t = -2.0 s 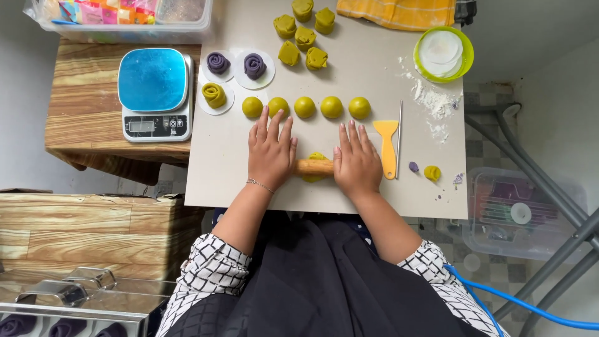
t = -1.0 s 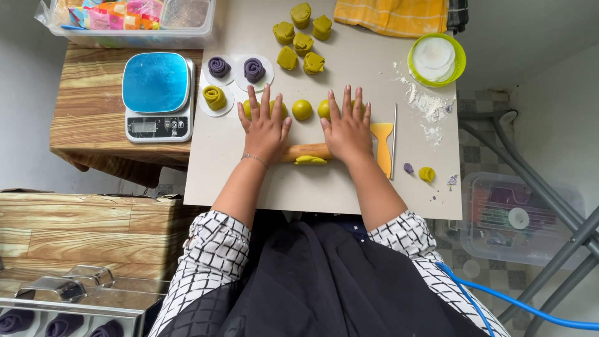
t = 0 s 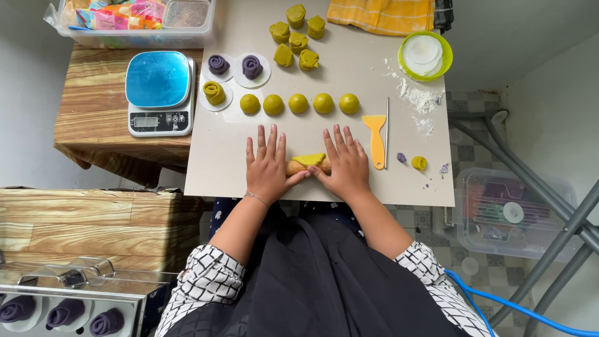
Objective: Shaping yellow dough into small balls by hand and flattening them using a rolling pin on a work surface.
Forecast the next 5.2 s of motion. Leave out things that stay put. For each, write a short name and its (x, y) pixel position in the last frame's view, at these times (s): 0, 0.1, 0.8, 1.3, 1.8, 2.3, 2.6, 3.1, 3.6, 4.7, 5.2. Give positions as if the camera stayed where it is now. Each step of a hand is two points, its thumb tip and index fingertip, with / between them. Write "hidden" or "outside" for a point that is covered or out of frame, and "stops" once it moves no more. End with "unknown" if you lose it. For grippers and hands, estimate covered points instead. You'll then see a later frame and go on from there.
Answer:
wooden rolling pin: (308, 167) (308, 166) (308, 163) (306, 143) (307, 145) (308, 177) (308, 158) (308, 137) (311, 157) (308, 136) (309, 155)
piece of yellow dough: (308, 160) (308, 157) (307, 156) (306, 157) (306, 158) (308, 153) (308, 151) (306, 138) (309, 151) (307, 159) (308, 160)
left hand: (311, 175)/(283, 134) (311, 175)/(283, 133) (307, 167)/(280, 134) (289, 110)/(273, 85) (298, 120)/(284, 94) (295, 188)/(284, 157) (296, 146)/(283, 120) (296, 101)/(281, 78) (296, 141)/(284, 117) (294, 101)/(277, 74) (292, 140)/(280, 115)
right hand: (308, 169)/(325, 131) (307, 162)/(327, 127) (328, 134)/(338, 107) (334, 96)/(347, 72) (332, 106)/(350, 83) (330, 175)/(340, 151) (330, 138)/(345, 114) (336, 95)/(353, 72) (330, 132)/(345, 108) (336, 95)/(355, 71) (330, 137)/(347, 112)

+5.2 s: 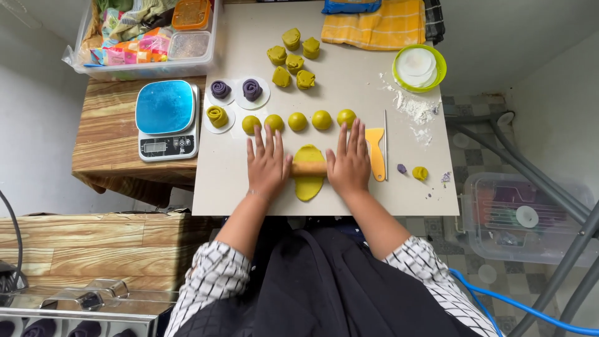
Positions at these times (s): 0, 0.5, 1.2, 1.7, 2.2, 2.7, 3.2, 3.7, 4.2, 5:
wooden rolling pin: (309, 168) (307, 166) (306, 174) (307, 152) (307, 157) (311, 174) (310, 149) (309, 164) (306, 184) (305, 143)
left hand: (292, 155)/(279, 132) (292, 156)/(277, 133) (291, 177)/(279, 152) (291, 134)/(279, 109) (291, 150)/(282, 127) (291, 170)/(286, 159) (291, 113)/(281, 89) (295, 144)/(284, 121) (291, 192)/(278, 166) (291, 103)/(272, 79)
right hand: (328, 150)/(344, 125) (330, 150)/(342, 128) (325, 172)/(337, 149) (325, 129)/(341, 105) (322, 147)/(333, 123) (331, 159)/(336, 154) (340, 108)/(353, 84) (331, 144)/(342, 119) (328, 189)/(339, 167) (332, 103)/(351, 80)

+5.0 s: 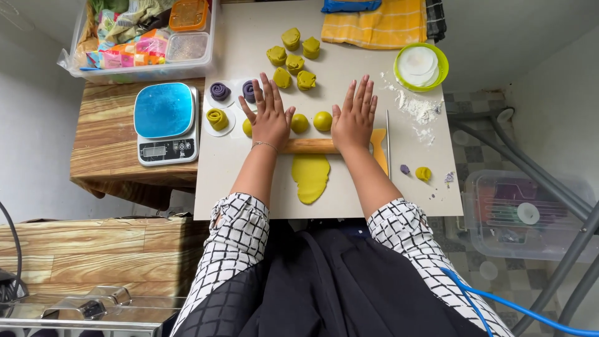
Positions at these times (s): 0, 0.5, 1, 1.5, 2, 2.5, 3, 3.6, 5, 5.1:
wooden rolling pin: (308, 146) (305, 180) (303, 195) (306, 162) (304, 178) (308, 184) (374, 152) (369, 145) (380, 136) (380, 136)
left hand: (294, 106)/(273, 81) (291, 188)/(280, 167) (290, 221)/(282, 196) (290, 148)/(278, 132) (293, 190)/(280, 165) (292, 191)/(277, 167) (321, 193)/(312, 167) (315, 197)/(308, 168) (302, 185)/(291, 164) (302, 185)/(292, 164)
right hand: (335, 105)/(354, 82) (329, 185)/(334, 164) (331, 210)/(334, 191) (330, 136)/(343, 112) (327, 180)/(338, 154) (338, 194)/(332, 179) (379, 188)/(392, 175) (367, 176)/(382, 164) (309, 152)/(309, 151) (308, 159)/(310, 158)

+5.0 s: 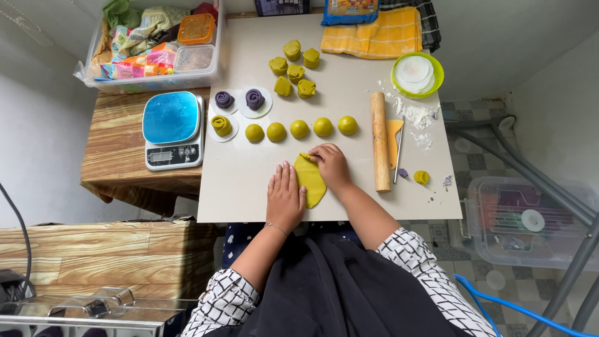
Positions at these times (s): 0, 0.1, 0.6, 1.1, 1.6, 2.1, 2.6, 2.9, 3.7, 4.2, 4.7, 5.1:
piece of yellow dough: (310, 179) (310, 180) (310, 180) (311, 184) (308, 187) (311, 192) (308, 196) (311, 194) (312, 186) (303, 163) (295, 157) (308, 168)
left hand: (303, 188)/(293, 168) (304, 188)/(294, 168) (305, 190)/(294, 169) (308, 193)/(303, 169) (302, 192)/(303, 174) (313, 198)/(306, 175) (308, 197)/(301, 178) (308, 200)/(307, 192) (313, 189)/(313, 179) (300, 165)/(302, 157) (291, 157)/(289, 157) (298, 162)/(305, 152)
right hand: (310, 156)/(310, 155) (310, 163)/(312, 162) (311, 162)/(311, 155) (316, 186)/(309, 178) (309, 181)/(307, 170) (314, 182)/(311, 171) (315, 201)/(313, 197) (312, 199)/(312, 185) (317, 194)/(314, 176) (318, 165)/(306, 156) (306, 167)/(300, 146) (298, 182)/(303, 148)

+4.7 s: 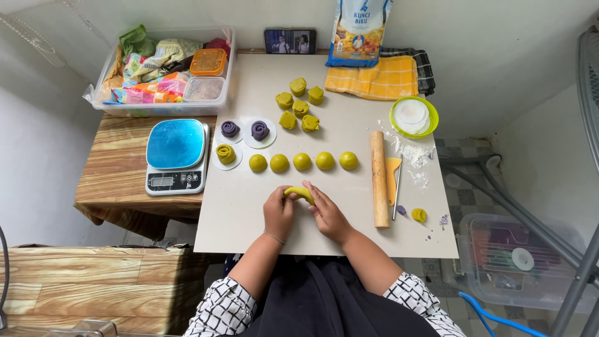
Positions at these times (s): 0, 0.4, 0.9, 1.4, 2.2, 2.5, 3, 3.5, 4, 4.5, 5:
piece of yellow dough: (299, 193) (312, 204) (303, 195) (312, 203) (307, 197) (300, 198) (305, 205) (314, 202) (324, 199) stops
left hand: (294, 193)/(293, 192) (302, 198)/(309, 188) (306, 200)/(304, 188) (307, 203)/(313, 201) (309, 201)/(306, 187) (315, 206)/(307, 181) (306, 197)/(312, 194) (303, 176)/(312, 201) (311, 199)/(325, 175) (313, 204)/(306, 180) (312, 202)/(310, 183)
right hand: (310, 204)/(306, 183) (301, 217)/(307, 184) (302, 222)/(303, 185) (309, 205)/(304, 190) (312, 207)/(306, 183) (314, 219)/(299, 187) (312, 210)/(308, 187) (310, 215)/(308, 186) (313, 205)/(319, 178) (315, 194)/(315, 195) (319, 194)/(324, 210)

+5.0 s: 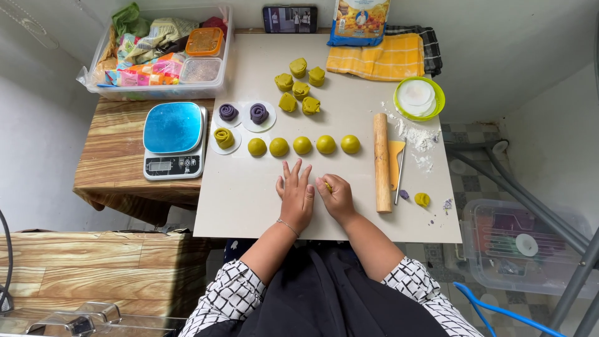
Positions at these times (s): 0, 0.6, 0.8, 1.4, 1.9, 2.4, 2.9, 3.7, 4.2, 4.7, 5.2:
piece of yellow dough: (328, 186) (313, 189) (316, 187) (315, 187) (315, 190) (316, 192) (320, 190) (311, 192) stops
left hand: (312, 186)/(311, 166) (308, 183)/(306, 168) (306, 182)/(307, 170) (313, 188)/(312, 174) (309, 191)/(311, 186) (312, 194)/(311, 191) (318, 194)/(312, 173) (310, 200)/(307, 199) (308, 193)/(305, 192) stops
right hand: (319, 178)/(325, 194) (309, 193)/(304, 172) (307, 194)/(305, 174) (311, 194)/(310, 173) (313, 194)/(312, 182) (305, 210)/(321, 179) (328, 193)/(322, 180) (309, 202)/(311, 181) (311, 196)/(311, 185) (308, 196)/(306, 186) (317, 192)/(312, 180)

